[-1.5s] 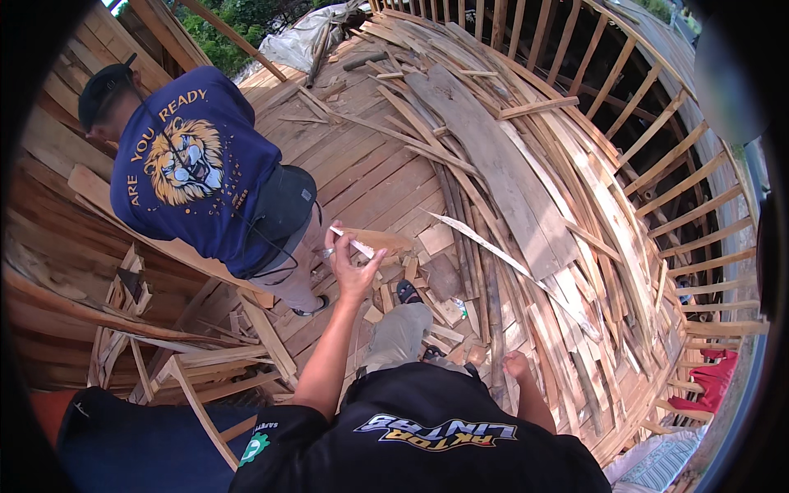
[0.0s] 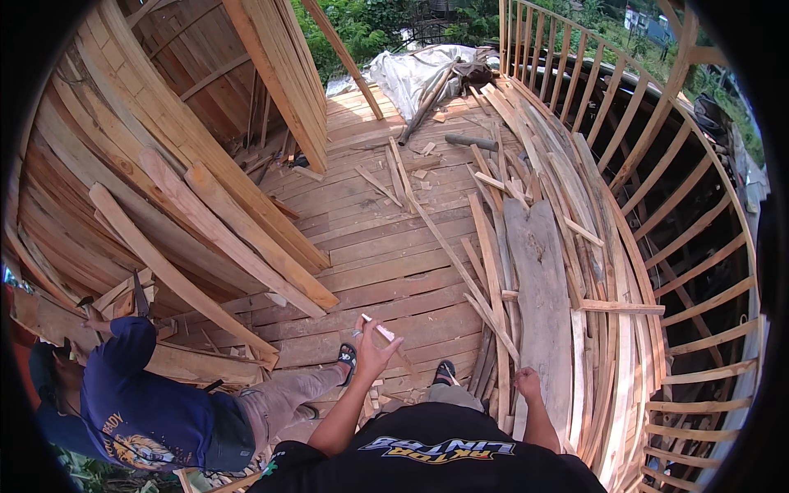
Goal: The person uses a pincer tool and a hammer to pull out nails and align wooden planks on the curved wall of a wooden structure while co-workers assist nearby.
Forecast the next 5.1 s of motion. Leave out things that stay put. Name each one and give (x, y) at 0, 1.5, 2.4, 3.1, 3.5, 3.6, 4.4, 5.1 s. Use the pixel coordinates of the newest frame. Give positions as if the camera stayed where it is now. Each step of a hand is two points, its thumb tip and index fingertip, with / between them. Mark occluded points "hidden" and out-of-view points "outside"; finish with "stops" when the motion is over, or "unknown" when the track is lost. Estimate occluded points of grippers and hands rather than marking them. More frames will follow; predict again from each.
reddish-brown wooden plank: (393, 348) (335, 173) (316, 124) (291, 124) (281, 127) (279, 128) (266, 112) (258, 111)
left hand: (399, 340)/(377, 322) (332, 174)/(315, 164) (304, 125)/(288, 121) (297, 121)/(284, 120) (286, 126)/(273, 126) (285, 126)/(272, 126) (270, 111)/(259, 113) (262, 111)/(253, 109)
right hand: (516, 377)/(514, 378) (455, 236)/(457, 234) (438, 192)/(440, 194) (380, 160)/(382, 160) (380, 160)/(383, 161) (378, 158)/(380, 159) (366, 120)/(367, 122) (340, 137)/(343, 140)

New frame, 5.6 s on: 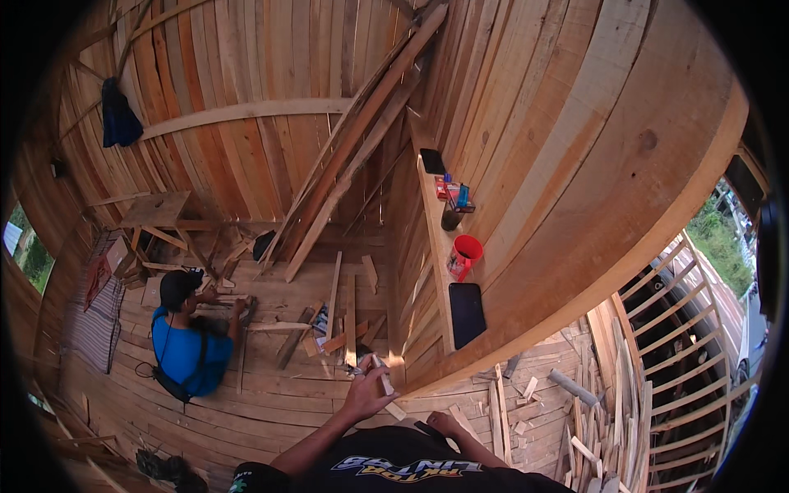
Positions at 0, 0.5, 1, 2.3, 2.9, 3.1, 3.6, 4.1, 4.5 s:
reddish-brown wooden plank: (386, 383) (400, 414) (391, 409) (334, 305) (376, 295) (385, 290) (420, 279) (414, 283) (412, 286)
left hand: (398, 397)/(389, 372) (403, 433)/(414, 404) (379, 413)/(409, 392) (317, 306)/(330, 292) (371, 291)/(377, 278) (387, 283)/(390, 275) (434, 269)/(430, 263) (435, 267)/(438, 259) (439, 277)/(442, 262)
right hand: (425, 424)/(429, 424) (394, 415)/(390, 384) (387, 407)/(386, 401) (339, 340)/(351, 324) (508, 333)/(525, 333) stops

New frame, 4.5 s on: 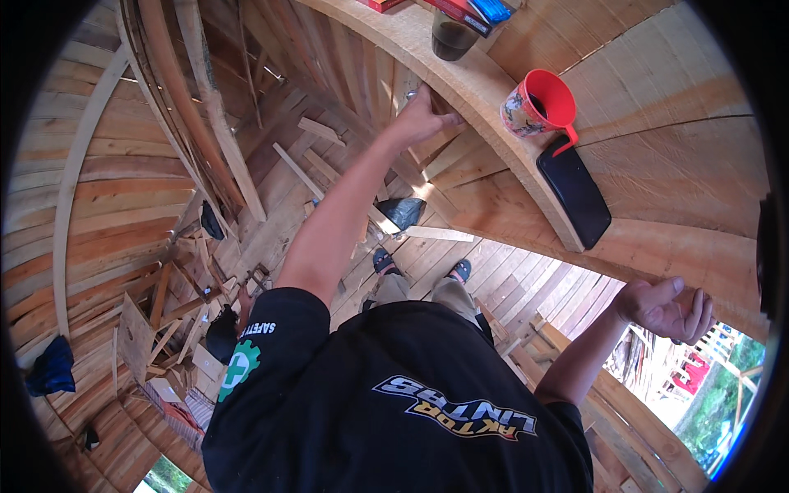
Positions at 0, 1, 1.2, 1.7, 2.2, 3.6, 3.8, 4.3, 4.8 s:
green-handled pincers: hidden hidden hidden hidden (569, 383) (569, 383) (565, 383) (571, 331) (483, 290)
left hand: (458, 114)/(437, 85) (482, 129)/(449, 86) (484, 127)/(453, 87) (474, 127)/(447, 83) (443, 95)/(431, 74) (387, 327)/(377, 321) (386, 343)/(379, 336) (380, 339)/(376, 336) (368, 282)/(361, 279)
right hand: (679, 274)/(700, 294) (693, 272)/(708, 284) (696, 269)/(711, 277) (689, 274)/(706, 283) (638, 261)/(671, 268) (552, 383)/(548, 377) (552, 377)/(552, 372) (544, 334)/(540, 329) (449, 293)/(443, 296)

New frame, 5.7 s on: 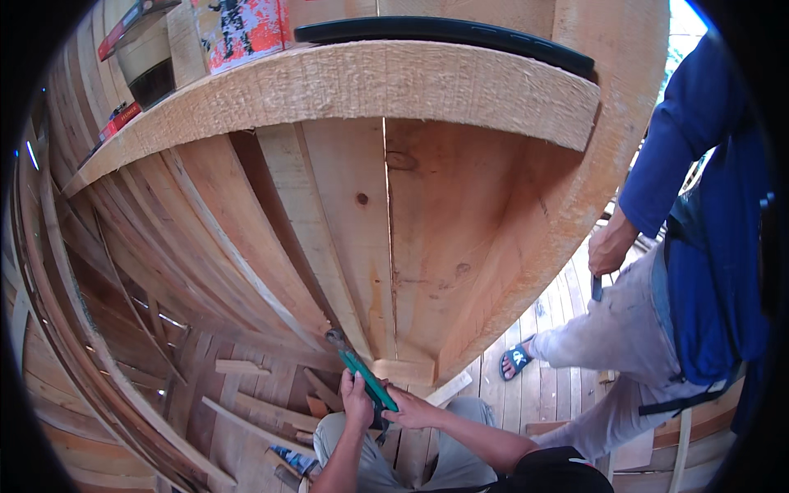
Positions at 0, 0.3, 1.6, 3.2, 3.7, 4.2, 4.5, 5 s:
reddish-brown wooden plank: (253, 228) (253, 228) (274, 215) (243, 252) (256, 211) (249, 212) stops
green-handled pincers: (359, 370) (359, 363) (383, 415) (315, 368) (291, 205) (275, 208) (290, 213) (280, 215)
left hand: (357, 371)/(362, 369) (361, 363)/(365, 361) (313, 266)/(248, 239) (302, 357)/(291, 336) (295, 260)/(252, 228) (294, 259)/(251, 229) (298, 259)/(251, 229) (290, 254)/(251, 226)
right hand: (382, 413)/(385, 396) (382, 397)/(383, 387) (434, 410)/(443, 401) (334, 398)/(332, 370) (300, 280)/(287, 286) (281, 272)/(263, 258) (282, 277)/(265, 262) (282, 285)/(269, 277)

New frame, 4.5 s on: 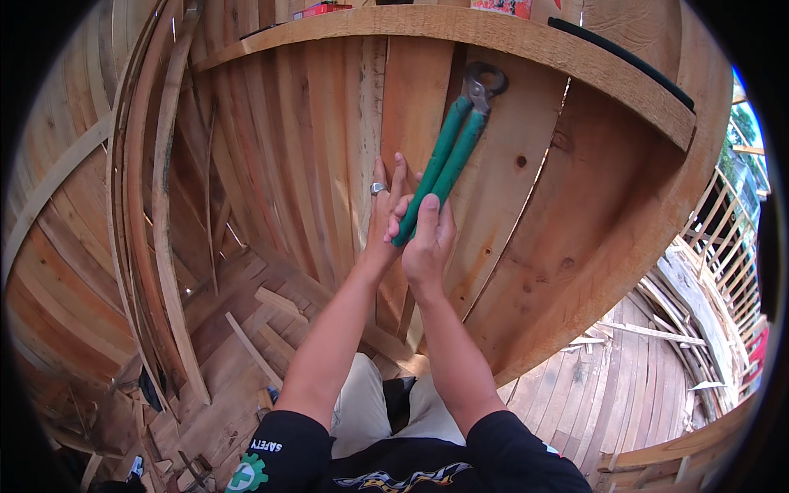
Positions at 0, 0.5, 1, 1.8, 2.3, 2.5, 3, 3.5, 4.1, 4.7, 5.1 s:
reddish-brown wooden plank: (408, 138) (405, 136) (375, 134) (415, 141) (416, 142) (416, 141) (413, 137) (418, 142) stops
green-handled pincers: (452, 148) (442, 148) (417, 179) (467, 149) (448, 124) (459, 114) (474, 115) (478, 116) (475, 122) (474, 110) (477, 117)
left hand: (424, 201)/(396, 156) (419, 194)/(396, 154) (407, 200)/(383, 156) (428, 199)/(400, 154) (434, 197)/(401, 156) stops
right hand: (432, 188)/(413, 176) (423, 198)/(405, 194) (407, 241)/(402, 217) (451, 209)/(454, 195) (460, 181)/(477, 148) (470, 172)/(485, 145) (481, 181)/(499, 147) (480, 179)/(497, 149) (473, 185)/(493, 151) (486, 170)/(502, 136) (496, 177)/(511, 135)

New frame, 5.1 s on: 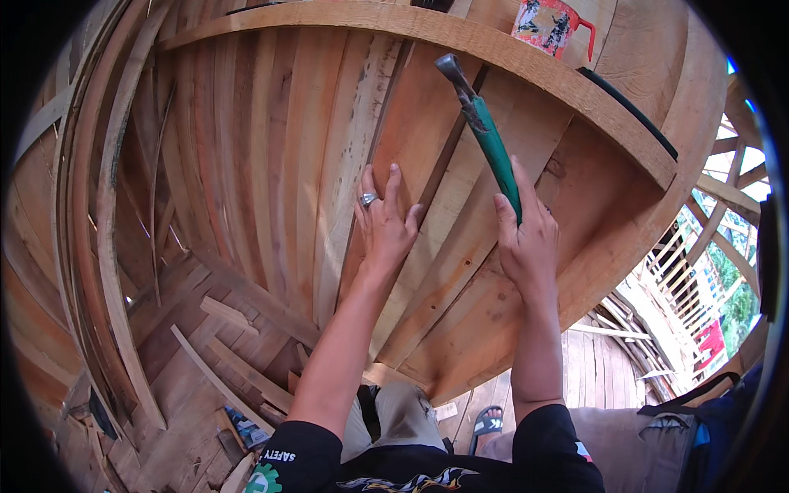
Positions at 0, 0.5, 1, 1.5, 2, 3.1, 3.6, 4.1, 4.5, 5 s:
reddish-brown wooden plank: (412, 153) (414, 157) (412, 159) (413, 155) (415, 151) (390, 192) (408, 159) (399, 153) (403, 153) (394, 158)
green-handled pincers: (487, 138) (487, 146) (492, 202) (462, 179) (455, 159) (457, 186) (463, 176) (451, 164) (465, 162) (459, 127)
right hand: (500, 196)/(516, 159) (493, 199)/(508, 166) (476, 247)/(463, 229) (458, 203)/(440, 182) (453, 194)/(437, 174) (460, 197)/(439, 196) (454, 211)/(437, 204) (449, 199)/(431, 202) (446, 194)/(429, 191) (458, 188)/(478, 164)

